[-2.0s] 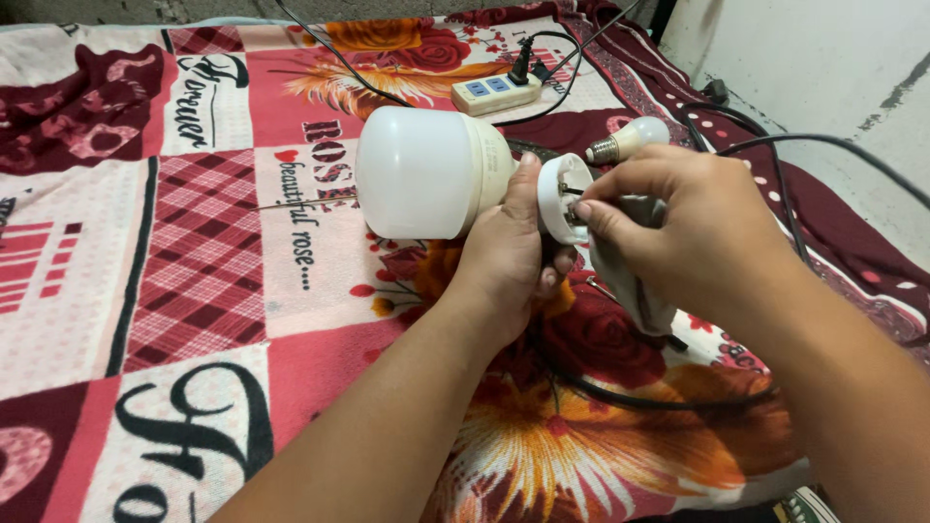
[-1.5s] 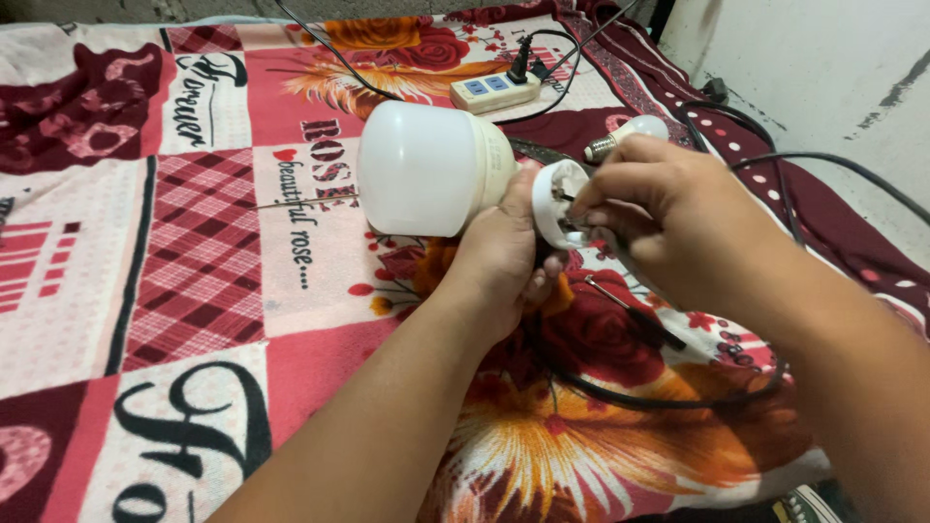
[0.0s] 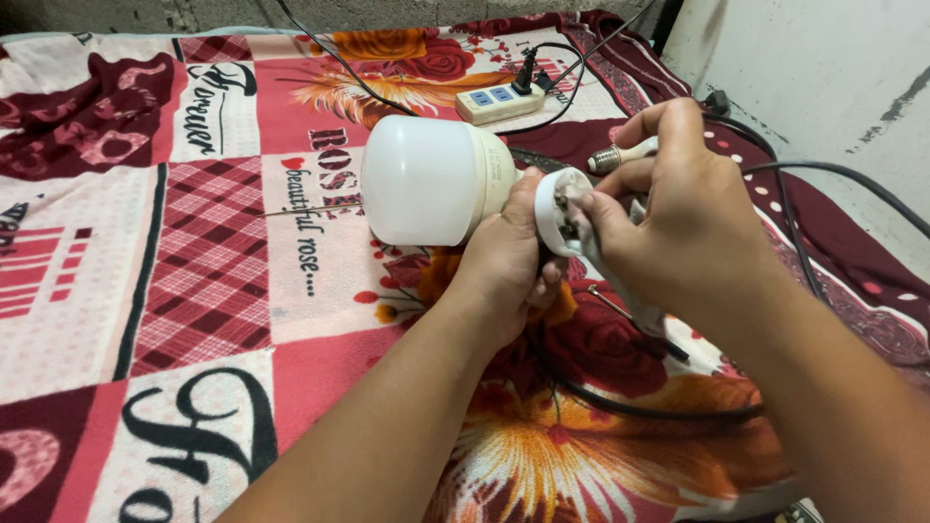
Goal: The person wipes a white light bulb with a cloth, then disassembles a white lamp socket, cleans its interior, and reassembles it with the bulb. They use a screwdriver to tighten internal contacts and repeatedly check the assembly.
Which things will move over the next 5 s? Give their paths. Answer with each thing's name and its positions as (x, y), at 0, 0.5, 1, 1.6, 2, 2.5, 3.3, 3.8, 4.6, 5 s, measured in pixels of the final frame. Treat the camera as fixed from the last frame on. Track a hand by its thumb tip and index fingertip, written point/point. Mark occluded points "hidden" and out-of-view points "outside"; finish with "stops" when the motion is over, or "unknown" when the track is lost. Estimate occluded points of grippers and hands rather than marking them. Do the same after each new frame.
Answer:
white lamp socket: (561, 212) (543, 205) (557, 215) (563, 227) (560, 225) (547, 210) (550, 209) (556, 205) (556, 214) (550, 214)
grey cloth: (622, 279) (616, 249) (626, 260) (625, 269) (617, 274) (657, 229) (595, 317) stops
left hand: (528, 172)/(564, 224) (520, 173)/(559, 222) (525, 173)/(570, 225) (536, 186)/(570, 239) (545, 193)/(573, 247) (516, 182)/(553, 233) (511, 179)/(554, 228) (520, 169)/(566, 220) (521, 177)/(564, 227) (525, 179)/(565, 231)
right hand: (586, 198)/(633, 139) (575, 185)/(619, 109) (582, 203)/(579, 183) (569, 219)/(582, 207) (577, 210)/(586, 194) (630, 151)/(636, 144) (562, 249)/(554, 226) (584, 233)/(570, 209) (574, 202)/(568, 185) (573, 246)/(564, 226)

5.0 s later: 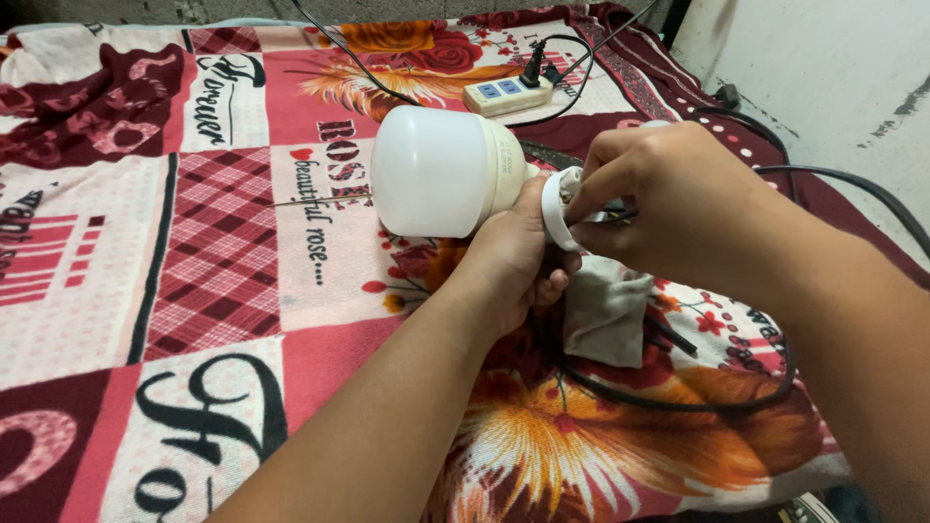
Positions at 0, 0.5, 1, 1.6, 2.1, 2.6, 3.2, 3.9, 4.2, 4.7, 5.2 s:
white lamp socket: (562, 206) (566, 204) (562, 200) (567, 204) (594, 209) (608, 192) (597, 226) (591, 233) (583, 221) (596, 227) (605, 188)
grey cloth: (606, 311) (606, 311) (624, 265) (597, 236) (617, 259) (665, 232) (625, 192) (647, 220) (647, 224) (662, 211) (650, 243)
left hand: (538, 170)/(577, 223) (538, 170)/(571, 225) (525, 167)/(568, 217) (535, 174)/(573, 229) (573, 173)/(605, 222) (607, 176)/(603, 180) (619, 255)/(598, 204) (618, 271)/(595, 209) (601, 250)/(595, 194) (596, 259)/(595, 178) (621, 237)/(571, 162)
right hand: (586, 238)/(576, 218) (619, 239)/(625, 237) (667, 234)/(684, 230) (563, 243)/(579, 215) (622, 222)/(647, 185) (622, 195)/(624, 174) (635, 189)/(617, 182) (636, 178)/(616, 179) (641, 213)/(622, 177) (636, 191)/(620, 165) (613, 180)/(600, 149)

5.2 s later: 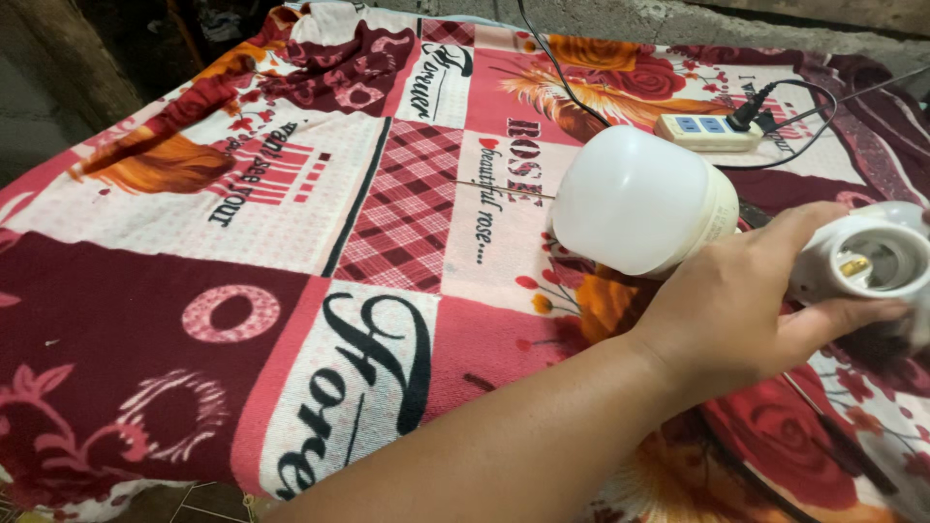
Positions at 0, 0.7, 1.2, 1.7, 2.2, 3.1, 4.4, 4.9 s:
white lamp socket: (872, 259) (861, 258) (859, 268) (853, 275) (856, 282) (898, 245) (868, 276) (904, 284)
large white light bulb: (642, 202) (642, 202) (642, 202) (642, 202) (642, 202) (650, 209) (671, 184) (685, 203)
grey cloth: (894, 334) (918, 302) (914, 317) outside outside outside stops
left hand: (882, 318)/(829, 220) (842, 295)/(864, 208) (802, 300)/(867, 215) (879, 303)/(854, 247) (883, 322)/(848, 261) (717, 257)/(641, 137) (730, 245)/(660, 113) (733, 272)/(674, 129)
right hand: (860, 250)/(851, 212) (903, 269)/(892, 238) (902, 284)/(888, 264) outside (925, 300)/(913, 216) outside/(915, 231) (855, 293)/(880, 248) (895, 346)/(880, 254)

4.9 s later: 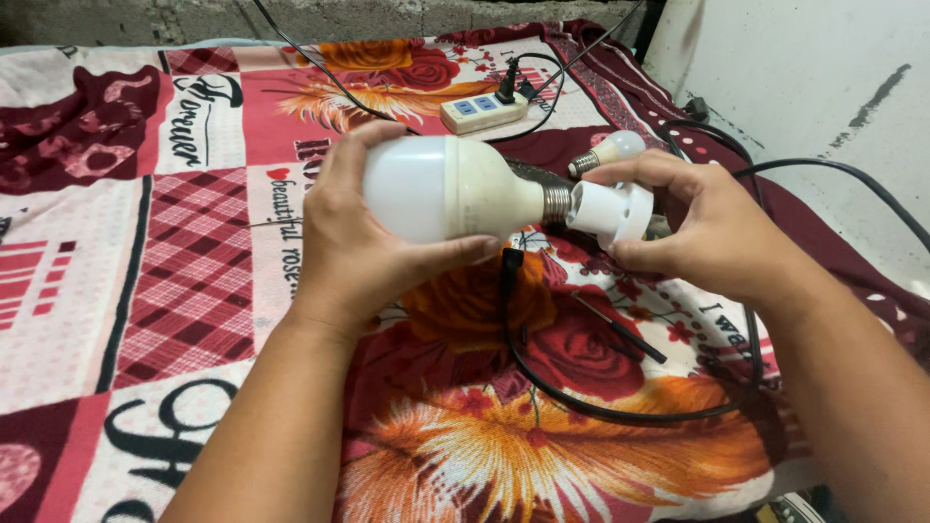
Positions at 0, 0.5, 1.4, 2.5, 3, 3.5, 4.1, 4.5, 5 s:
white lamp socket: (610, 211) (596, 231) (596, 225) (621, 209) (623, 218) (611, 198) (606, 174) (608, 187) (602, 172)
large white light bulb: (450, 189) (457, 202) (456, 214) (466, 200) (471, 204) (458, 188) (443, 177) (450, 180) (439, 172)
left hand: (487, 242)/(394, 130) (494, 262)/(410, 135) (495, 249)/(402, 147) (513, 245)/(410, 131) (514, 255)/(418, 138) (505, 239)/(399, 127) (496, 227)/(379, 116) (501, 233)/(364, 104) (492, 224)/(358, 106)
right hand: (619, 260)/(591, 192) (610, 275)/(572, 204) (596, 271)/(579, 198) (672, 145)/(608, 207) (653, 152)/(607, 222) (622, 240)/(604, 166) (630, 225)/(615, 127) (636, 234)/(620, 137) (630, 218)/(652, 131)

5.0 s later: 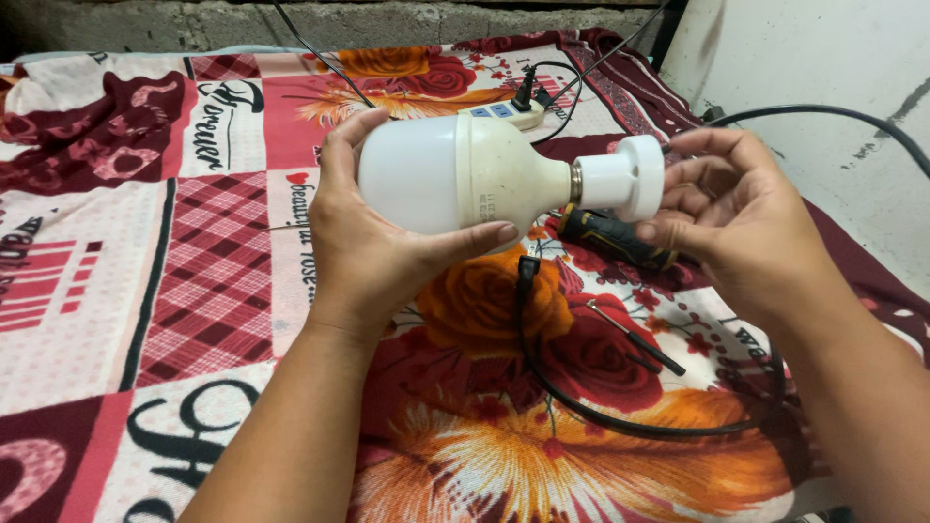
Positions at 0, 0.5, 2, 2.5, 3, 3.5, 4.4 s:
white lamp socket: (620, 180) (631, 211) (593, 242) (618, 217) (605, 210) (583, 218) (527, 202)
large white light bulb: (459, 179) (483, 203) (452, 209) (461, 180) (474, 201) (436, 199) (385, 194)
black power cord with plug: (679, 433) (679, 433) (679, 433) (679, 433) (679, 433) (679, 433) (818, 258)
left hand: (510, 231)/(380, 113) (429, 153)/(389, 138) (449, 179)/(402, 147) (458, 169)/(389, 101) (513, 219)/(457, 93) (562, 248)/(554, 207) (514, 233)/(512, 179)
right hand: (648, 226)/(672, 140) (677, 193)/(688, 176) (620, 221)/(592, 238) (662, 174)/(610, 197) (618, 237)/(626, 177) (710, 267)/(703, 254) outside/(889, 120)

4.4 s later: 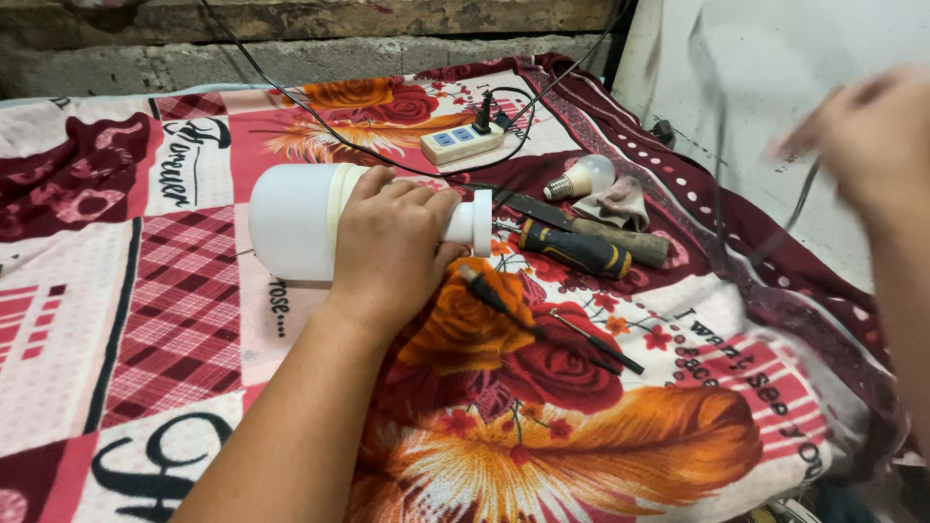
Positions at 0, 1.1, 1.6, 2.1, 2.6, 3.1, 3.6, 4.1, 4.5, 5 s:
white lamp socket: (471, 222) (467, 276) (463, 282) (502, 282) (503, 302) (509, 272) (514, 291) (508, 291) stops
large white light bulb: (331, 222) (328, 228) (327, 257) (358, 228) (361, 232) (355, 220) (373, 201) (371, 221) (371, 232) (374, 232)
black power cord with plug: (756, 259) (509, 184) stops
left hand: (461, 252)/(455, 201) (444, 282)/(436, 204) (313, 180)/(283, 226) (343, 180)/(324, 151) (341, 199)/(330, 148) (324, 204)/(305, 142) (270, 221)/(304, 125) (268, 166)/(306, 161) (277, 181)/(319, 170) (286, 198)/(307, 167)
right hand: (833, 101)/(802, 129) (475, 276)/(472, 260) (476, 329)/(468, 258) (526, 297)/(507, 257) (519, 327)/(508, 279) (502, 324)/(510, 239) (529, 308)/(519, 268) (520, 313)/(516, 267) stops

